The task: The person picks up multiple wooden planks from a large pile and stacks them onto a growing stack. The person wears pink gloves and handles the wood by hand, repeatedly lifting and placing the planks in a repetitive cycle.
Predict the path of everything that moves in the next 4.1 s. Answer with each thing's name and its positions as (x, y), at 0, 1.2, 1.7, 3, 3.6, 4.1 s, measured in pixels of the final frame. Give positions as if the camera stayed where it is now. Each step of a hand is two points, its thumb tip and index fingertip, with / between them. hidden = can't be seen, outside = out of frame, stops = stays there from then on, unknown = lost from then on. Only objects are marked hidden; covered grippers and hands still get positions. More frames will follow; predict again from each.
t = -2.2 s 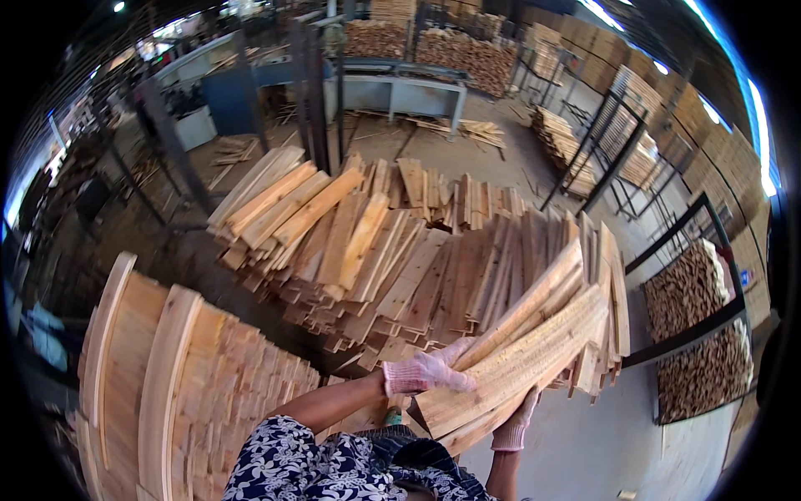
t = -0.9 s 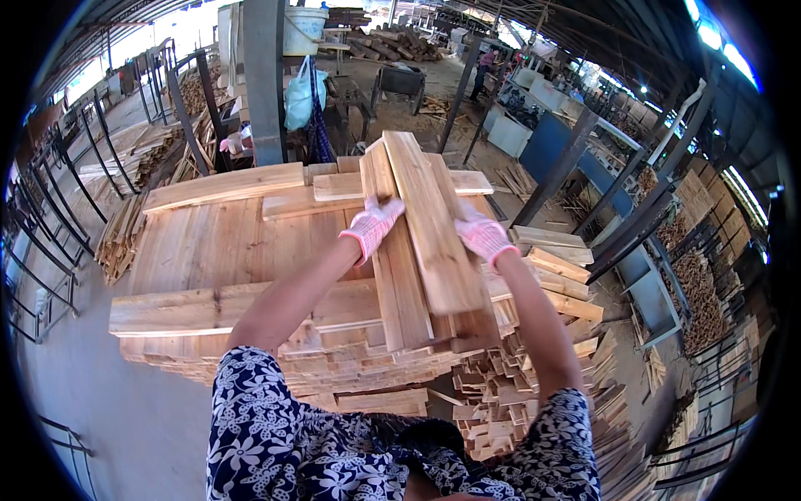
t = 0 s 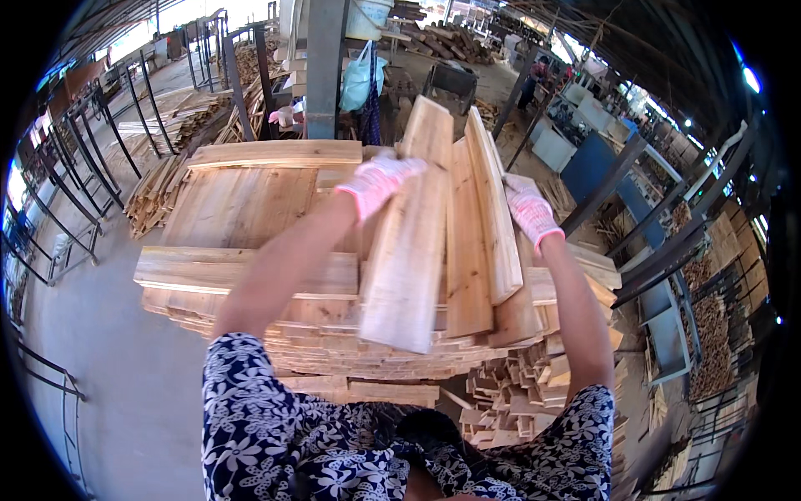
bundle of pale wooden planks: (488, 225) (450, 236) (468, 249) (468, 249) (508, 255) (516, 246)
wide pale wooden plank: (411, 225) (193, 236) (183, 230) (191, 223) stops
light wooden plank: hidden (422, 227) (323, 212) (238, 244) (228, 221) (228, 221)
wooden plank with small knots: hidden hidden (443, 234) (443, 234) (443, 234) (454, 246)
left hand: (424, 165)/(399, 161) (237, 206)/(223, 179) (234, 200)/(228, 163) (302, 170)/(303, 143) (311, 182)/(325, 147) (445, 206)/(425, 187)
right hand: (495, 185)/(500, 178) (442, 199)/(466, 173) (314, 162)/(335, 143) (344, 199)/(363, 172) (497, 262)/(529, 232) (435, 231)/(460, 214)

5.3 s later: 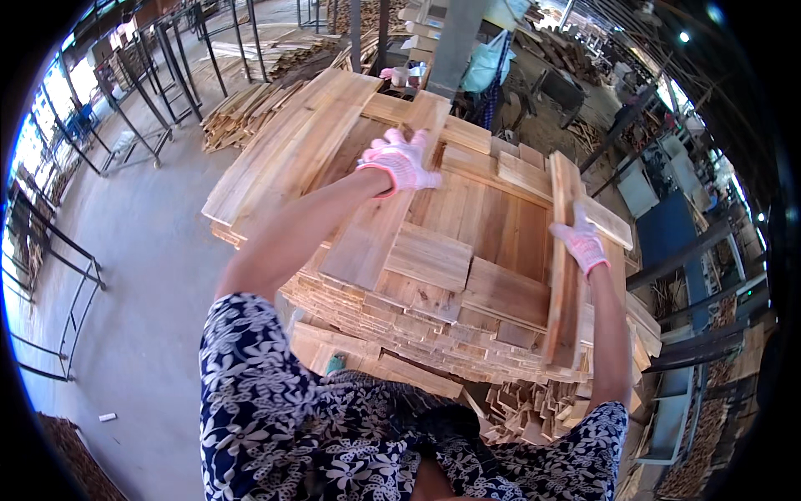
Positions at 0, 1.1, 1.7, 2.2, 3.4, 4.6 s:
bundle of pale wooden planks: (566, 257) (409, 191) (397, 187) stops
wide pale wooden plank: (263, 144) (259, 154) (291, 159) stops
wooden plank with small knots: (388, 194) (354, 172) stops
left hand: (430, 179)/(412, 136) (278, 133)/(273, 127) (513, 174)/(524, 153) (501, 168)/(525, 152) outside outside
right hand: (551, 226)/(579, 200) (421, 158)/(449, 145) (464, 212)/(488, 185) (502, 500)/(507, 499) outside outside

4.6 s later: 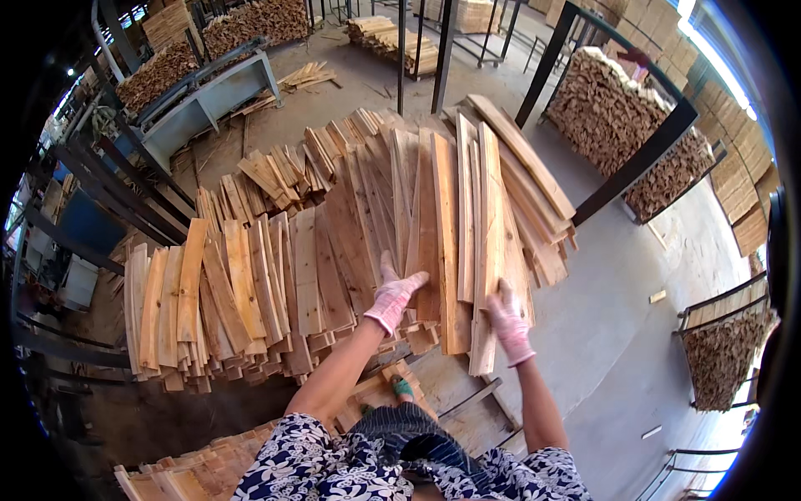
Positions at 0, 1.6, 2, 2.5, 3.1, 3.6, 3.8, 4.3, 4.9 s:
large bundle of mixed wooden planks: (461, 238) (455, 311) (314, 272) (149, 477) outside outside outside outside outside
left hand: (431, 270)/(393, 249) (406, 344)/(421, 332) (292, 360)/(280, 323) unknown
right hand: (492, 290)/(499, 275) (500, 322)/(480, 316) (368, 257)/(350, 256) (117, 429)/(121, 437) outside outside/(136, 486) outside/(137, 485) unknown

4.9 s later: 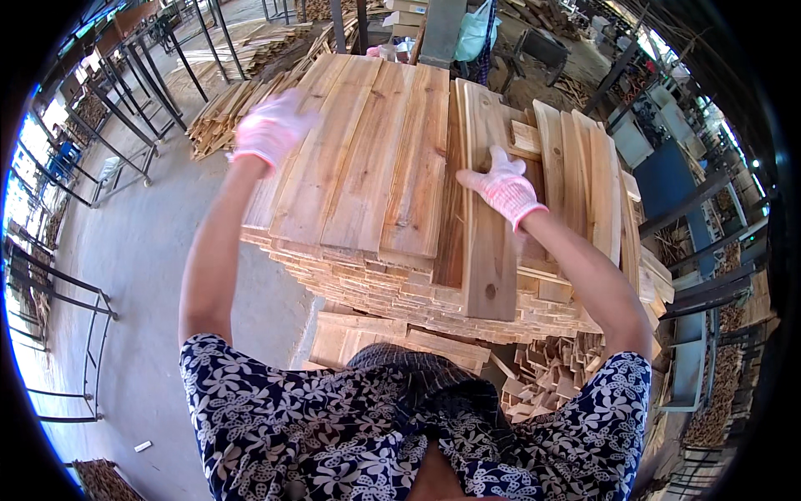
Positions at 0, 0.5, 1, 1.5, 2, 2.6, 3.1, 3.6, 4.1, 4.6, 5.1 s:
large bundle of mixed wooden planks: (582, 188) (582, 188) (582, 188) (582, 188) (582, 188) (578, 206) (606, 223) (597, 221) hidden hidden hidden
brown wooden plank: (451, 188) (451, 188) (465, 176) (475, 174) stops
pale plank with dark round knot: (488, 200) (585, 191) (614, 220) (520, 186) (515, 182) (537, 191) stops
long pale wooden planks: hidden hidden hidden hidden hidden (560, 183) (582, 207) (504, 172) (399, 169) (393, 166) (370, 162)
reddish brown wooden plank: hidden hidden hidden hidden hidden hidden hidden hidden (552, 206) (586, 221) (552, 212)
narrow pale wooden planks: hidden hidden hidden hidden hidden (652, 227) (674, 273) (670, 255) stops
left hand: (319, 123)/(303, 112) (381, 185)/(380, 138) (451, 289)/(476, 235) (368, 199)/(360, 147) (301, 146)/(272, 132) (556, 216)/(545, 177) (595, 208)/(577, 160) (527, 152)/(504, 90) (431, 152)/(403, 112) (433, 153)/(402, 108) (406, 148)/(381, 102)
right hand: (459, 175)/(494, 153) (547, 162)/(569, 139) (594, 193)/(611, 174) (494, 163)/(518, 140) (493, 160)/(505, 146) (599, 186)/(615, 178) (629, 204)/(632, 196) (587, 192)/(604, 171) (531, 171)/(555, 147) (570, 183)/(584, 170) (601, 204)/(615, 189)

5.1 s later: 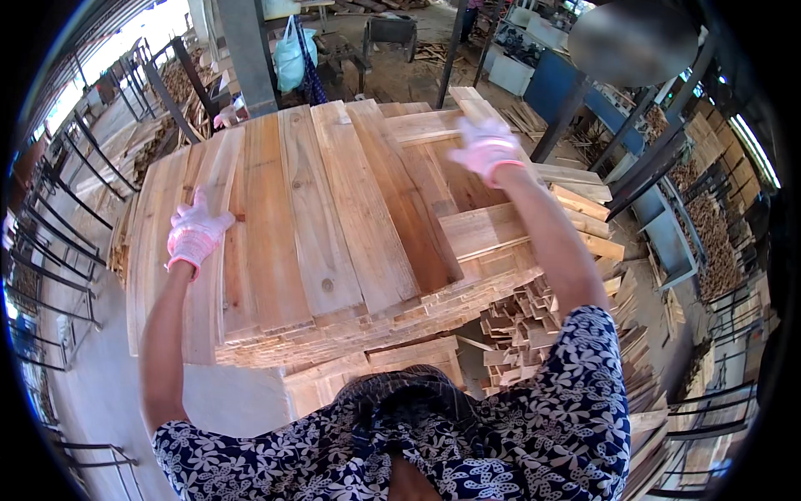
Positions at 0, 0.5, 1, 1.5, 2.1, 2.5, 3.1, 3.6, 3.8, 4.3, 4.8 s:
long pale wooden planks: (210, 244) (213, 241) (218, 240) (214, 232) (198, 242) (200, 244) (163, 285) (271, 358) (279, 336) (262, 362) (257, 335)
reddish brown wooden plank: (407, 194) (407, 194) (416, 183) (425, 223) (387, 202) stops
narrow pale wooden planks: (501, 144) (526, 194) (518, 193) (518, 193) (521, 204) (529, 214) (490, 168) (335, 189) (327, 194) stops
left hand: (232, 217)/(200, 185) (231, 214)/(200, 184) (237, 211)/(202, 183) (234, 213)/(205, 179) (213, 220)/(185, 189) (217, 220)/(187, 191) (150, 244)/(124, 218) (260, 350)/(237, 357) (262, 326)/(249, 342) (237, 356)/(235, 371) (227, 322)/(226, 353)
right hand: (459, 158)/(472, 132) (499, 119)/(514, 111) (374, 139)/(393, 134) (367, 155)/(382, 142) (490, 150)/(502, 127) (508, 206)/(533, 176) (491, 173)/(497, 130) (349, 194)/(325, 151) (371, 217)/(352, 179) (419, 234)/(425, 201) (426, 239)/(430, 208)

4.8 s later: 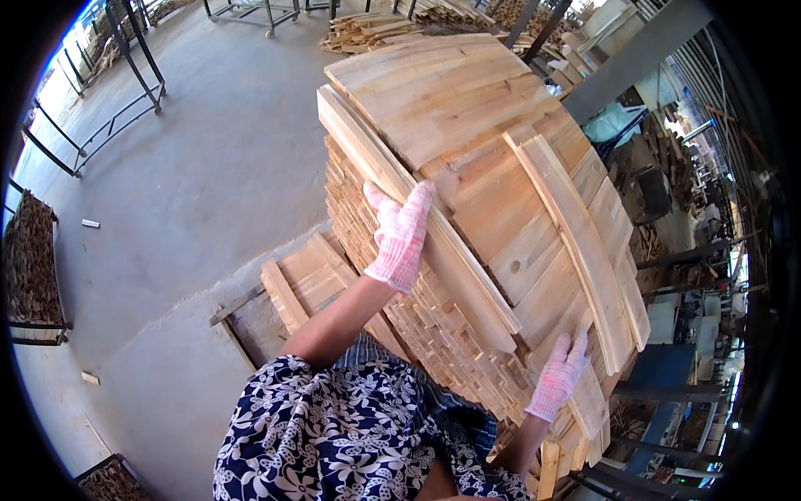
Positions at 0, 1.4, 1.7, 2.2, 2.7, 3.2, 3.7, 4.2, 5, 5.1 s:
long pale wooden planks: (419, 219) (417, 212) (432, 225) (426, 225) (488, 156) (489, 160) (480, 164) (473, 162) (444, 116) (444, 116)
narrow pale wooden planks: (582, 250) (582, 250) (582, 250) (582, 250) (582, 250) (582, 250) (582, 250) (581, 230) (564, 119) (565, 121)
left hand: (427, 184)/(369, 186) (435, 179)/(374, 177) (452, 198)/(394, 191) (432, 200)/(381, 187) (498, 156)/(458, 150) (490, 221)/(533, 178) (487, 199)/(528, 167) (521, 157)/(515, 132) (380, 77)/(374, 55) (383, 92)/(379, 67)
right hand: (562, 338)/(584, 327) (559, 329)/(571, 317) (555, 325)/(569, 312) (551, 336)/(586, 306) (547, 288)/(575, 229) (550, 284)/(569, 238) (537, 280)/(561, 227) (573, 274)/(601, 233) (572, 145)/(582, 113) (575, 145)/(586, 114)

